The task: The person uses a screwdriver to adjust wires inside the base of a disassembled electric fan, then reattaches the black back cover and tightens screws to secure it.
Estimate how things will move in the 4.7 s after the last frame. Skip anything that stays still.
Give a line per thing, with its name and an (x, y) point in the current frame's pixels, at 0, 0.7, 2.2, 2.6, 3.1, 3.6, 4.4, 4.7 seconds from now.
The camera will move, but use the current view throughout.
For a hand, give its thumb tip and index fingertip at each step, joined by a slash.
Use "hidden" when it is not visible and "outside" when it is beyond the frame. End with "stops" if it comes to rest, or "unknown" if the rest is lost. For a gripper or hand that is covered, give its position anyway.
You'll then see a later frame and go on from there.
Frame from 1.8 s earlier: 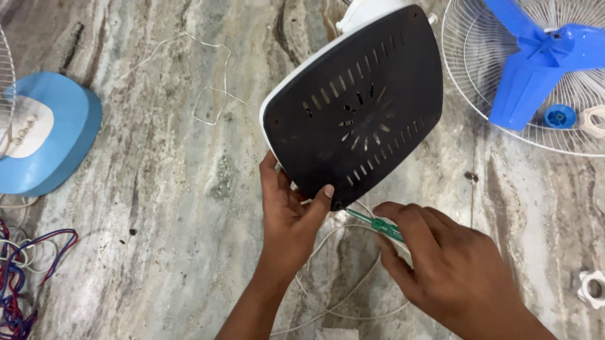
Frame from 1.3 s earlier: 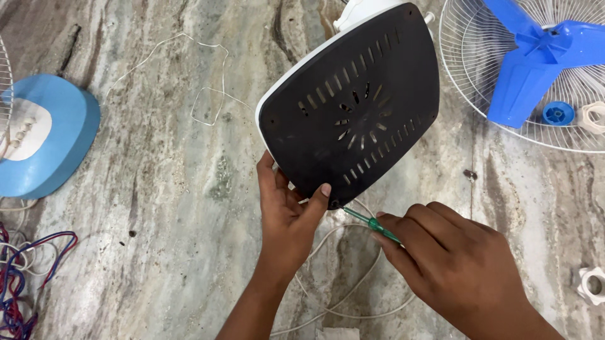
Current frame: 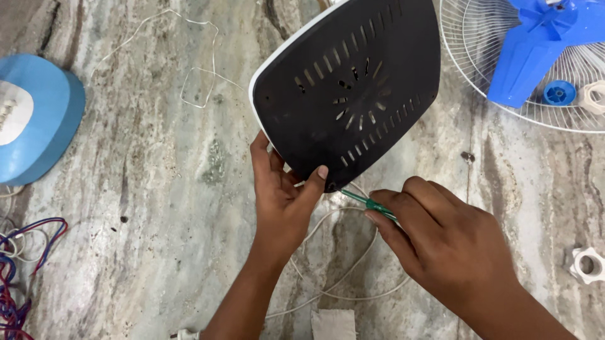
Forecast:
white table fan with black base cover: (346, 87) (349, 103) (352, 88) stops
left hand: (321, 166)/(277, 122) (323, 168)/(281, 124) (325, 170)/(289, 125) stops
right hand: (376, 219)/(380, 200) (373, 218)/(380, 204) (372, 217)/(381, 206) (372, 218)/(378, 205) (365, 214)/(382, 213) (369, 216)/(380, 206) (364, 213)/(385, 212) (370, 219)/(378, 202)

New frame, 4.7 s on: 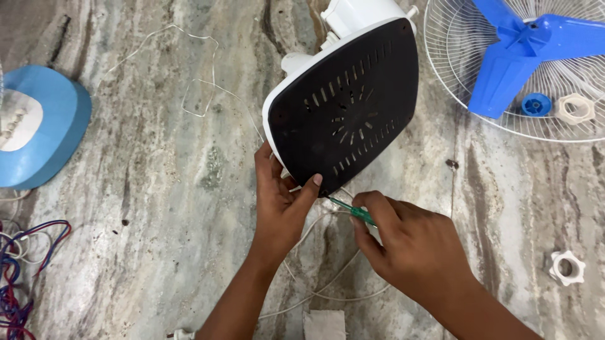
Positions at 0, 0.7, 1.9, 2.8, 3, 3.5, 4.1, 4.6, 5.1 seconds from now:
green screwdriver: (357, 212) (359, 211) (352, 212) (349, 210) (348, 210) (341, 203) (356, 211) (360, 209) (359, 206)
right hand: (357, 221)/(364, 206) (359, 218)/(365, 206) (358, 227)/(356, 205) (358, 227)/(359, 207) (358, 228)/(358, 206) (365, 222)/(358, 209) (359, 222)/(368, 211) (364, 219)/(369, 200) (358, 215)/(376, 214)

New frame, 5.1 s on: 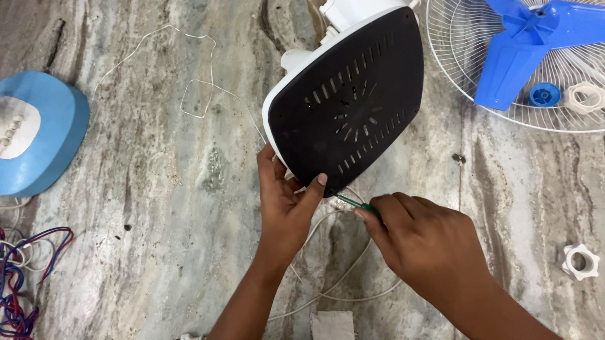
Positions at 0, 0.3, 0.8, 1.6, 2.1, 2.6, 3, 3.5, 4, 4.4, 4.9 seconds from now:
right hand: (363, 216)/(382, 215) (368, 218)/(375, 209) (362, 223)/(374, 200) (365, 219)/(368, 206) (357, 217)/(371, 200) (361, 216)/(380, 215) (368, 219)/(375, 206) (361, 221)/(372, 194) (358, 216)/(378, 214) (366, 220)/(373, 209) (364, 225)/(369, 207)

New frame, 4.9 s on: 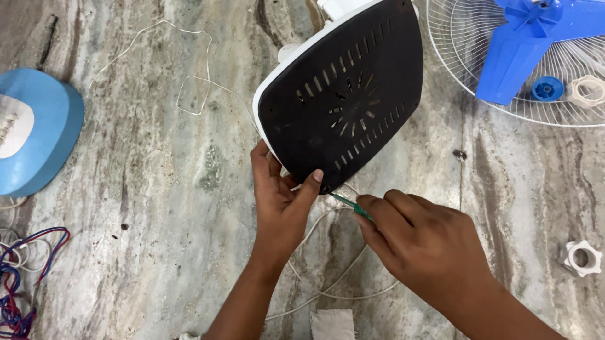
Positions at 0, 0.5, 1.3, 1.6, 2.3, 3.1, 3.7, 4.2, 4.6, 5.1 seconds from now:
right hand: (362, 222)/(368, 204) (362, 224)/(366, 204) (353, 223)/(372, 215) (353, 221)/(371, 198) (367, 217)/(375, 192) (360, 220)/(371, 197) (359, 218)/(372, 195) (359, 216)/(376, 212) (367, 218)/(374, 205) (360, 220)/(371, 201)

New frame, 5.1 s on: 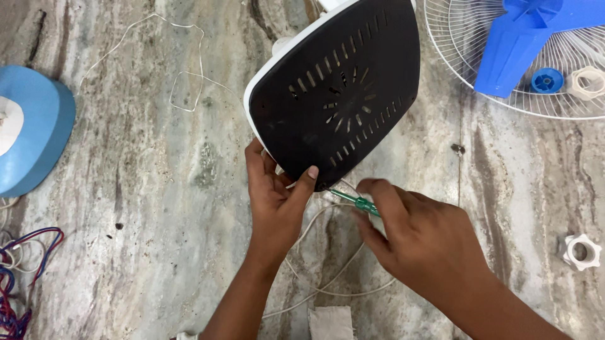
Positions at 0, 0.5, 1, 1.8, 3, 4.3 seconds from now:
green screwdriver: (362, 203) (353, 202) (366, 203) (364, 205) (347, 202) (355, 204)
right hand: (357, 214)/(368, 195) (357, 214)/(368, 203) (358, 210)/(374, 202) (354, 211)/(369, 207) (352, 219)/(365, 209) (364, 216)/(373, 206)

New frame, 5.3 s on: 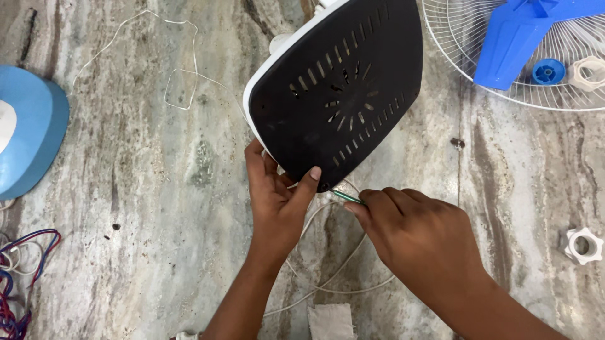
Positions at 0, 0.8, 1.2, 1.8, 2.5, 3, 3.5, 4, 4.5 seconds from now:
green screwdriver: (352, 198) (347, 198) (344, 198) (343, 196) (336, 197) (340, 198) (340, 196) (340, 197) (343, 200)
right hand: (352, 210)/(373, 208) (360, 213)/(362, 200) (359, 216)/(359, 201) (360, 213)/(363, 205) (368, 228)/(353, 201) (353, 213)/(367, 219) (353, 212)/(366, 213) (353, 213)/(362, 210) (350, 219)/(362, 208)

